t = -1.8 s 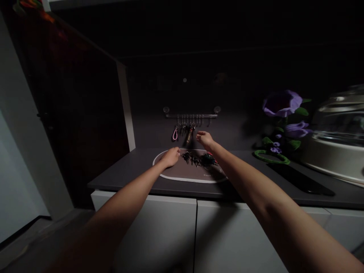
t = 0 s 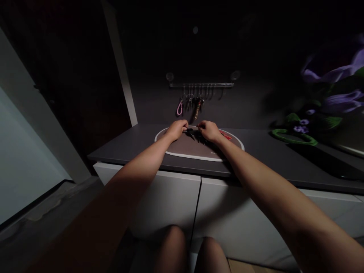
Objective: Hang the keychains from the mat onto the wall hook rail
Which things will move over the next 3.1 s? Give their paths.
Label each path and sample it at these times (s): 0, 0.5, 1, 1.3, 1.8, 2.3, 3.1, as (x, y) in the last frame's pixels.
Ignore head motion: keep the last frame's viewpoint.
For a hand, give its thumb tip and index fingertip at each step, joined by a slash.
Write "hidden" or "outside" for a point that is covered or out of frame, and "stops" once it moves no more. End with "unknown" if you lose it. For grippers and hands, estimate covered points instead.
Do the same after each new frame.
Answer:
dark bunch of keys on a metal ring: (192, 133) (191, 128) (191, 129) (191, 130) (195, 127) (204, 121) (206, 106)
left hand: (185, 128)/(188, 129) (187, 122)/(190, 123) (188, 119)/(191, 120) (189, 118)/(192, 119) (190, 117)/(192, 115) (189, 120)/(191, 123) (190, 122)/(191, 126)
right hand: (200, 128)/(196, 127) (196, 126)/(194, 124) (192, 123)/(193, 123) (193, 123)/(193, 122) (196, 120)/(197, 121) (206, 104)/(208, 109) (209, 90)/(209, 96)

